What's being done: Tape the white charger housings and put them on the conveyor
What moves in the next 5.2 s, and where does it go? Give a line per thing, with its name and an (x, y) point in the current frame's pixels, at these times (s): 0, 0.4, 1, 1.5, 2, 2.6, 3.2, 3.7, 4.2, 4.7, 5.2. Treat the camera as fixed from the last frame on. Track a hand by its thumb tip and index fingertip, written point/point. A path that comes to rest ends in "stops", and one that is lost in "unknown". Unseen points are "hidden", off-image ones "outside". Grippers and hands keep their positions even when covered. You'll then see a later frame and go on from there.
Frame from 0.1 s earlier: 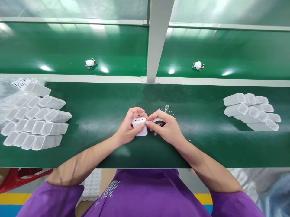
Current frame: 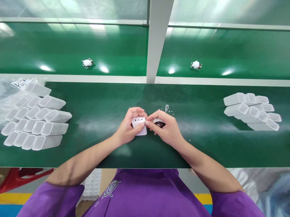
roll of tape: (159, 124) (158, 121) (153, 127) (152, 127) (151, 127) (155, 125) (156, 125) (155, 125) (155, 125) (156, 124) (152, 127)
right hand: (145, 122)/(148, 123) (151, 117)/(150, 112) (154, 121)/(146, 119) (153, 122)/(145, 119) (152, 124)/(141, 121) (153, 119)/(147, 118) (145, 122)/(145, 122) (145, 123)/(146, 121) (145, 122)/(146, 122) (151, 119)/(147, 115) (150, 121)/(144, 118)

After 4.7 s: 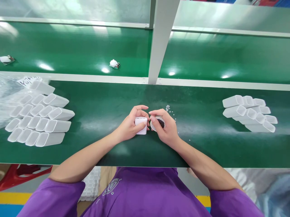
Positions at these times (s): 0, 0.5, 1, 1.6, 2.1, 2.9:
roll of tape: (157, 123) (154, 126) (154, 126) (151, 128) (152, 128) (153, 126)
left hand: (148, 123)/(147, 109) (150, 126)/(150, 112) (148, 126)/(150, 111) (145, 129)/(147, 119) (143, 130)/(145, 123) (147, 125)/(145, 114)
right hand: (153, 118)/(149, 114) (152, 120)/(147, 117) (152, 120)/(146, 117) (152, 123)/(143, 122) (151, 126)/(141, 126) (153, 119)/(145, 118)

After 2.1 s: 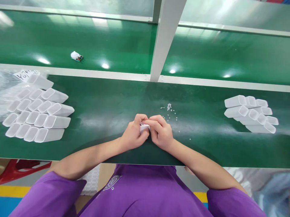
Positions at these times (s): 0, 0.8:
left hand: (144, 128)/(146, 121) (149, 124)/(147, 113)
right hand: (152, 124)/(143, 124) (155, 117)/(147, 116)

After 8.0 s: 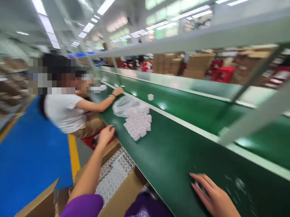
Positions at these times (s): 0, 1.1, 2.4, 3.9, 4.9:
left hand: (114, 127)/(113, 126) (195, 164)/(193, 165) (149, 128)/(150, 127) (212, 178)/(206, 167) (213, 185)/(212, 168)

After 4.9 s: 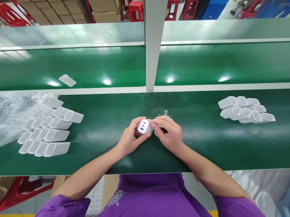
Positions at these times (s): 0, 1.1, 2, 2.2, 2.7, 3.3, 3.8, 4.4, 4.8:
roll of tape: (159, 130) (159, 135) (155, 133) (155, 134) (155, 134) (154, 133) (154, 132) (155, 136) hidden
white charger housing: (145, 127) (143, 127) (140, 132) (139, 133) (140, 133) (139, 132) (149, 133) (136, 127) (117, 56)
left hand: (149, 134)/(146, 119) (145, 130)/(146, 115) (144, 126)/(146, 124) (145, 126)/(146, 125) (145, 126)/(146, 126) (145, 128)/(144, 128) (144, 126)/(142, 126) (133, 111)/(131, 113) (118, 70)/(109, 58)
right hand: (154, 123)/(148, 124) (150, 125)/(144, 123) (145, 127)/(143, 125) (144, 128)/(143, 126) (145, 128)/(143, 127) (144, 129)/(142, 130) (143, 127)/(141, 126) (145, 129)/(141, 129) (139, 138)/(135, 137)

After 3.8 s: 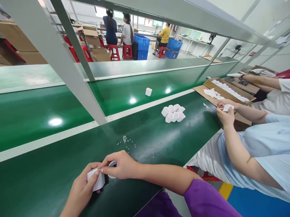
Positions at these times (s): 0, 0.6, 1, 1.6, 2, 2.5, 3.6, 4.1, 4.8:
roll of tape: (113, 169) (111, 175) hidden hidden hidden hidden (95, 188) (95, 188) hidden
white charger housing: (96, 179) (61, 190) (21, 121) outside outside stops
white charger housing: outside outside outside outside outside outside (90, 177) (86, 182) (94, 175)
left hand: (100, 168)/(101, 168) (79, 159)/(80, 160) (50, 118)/(33, 109) unknown
right hand: (99, 170)/(96, 170) (99, 172)/(95, 175) (98, 187)/(94, 188) (110, 155)/(106, 155) (119, 143)/(118, 145) (119, 141)/(120, 144) (120, 142)/(122, 145) (104, 165)/(103, 168) (105, 166)/(101, 171)

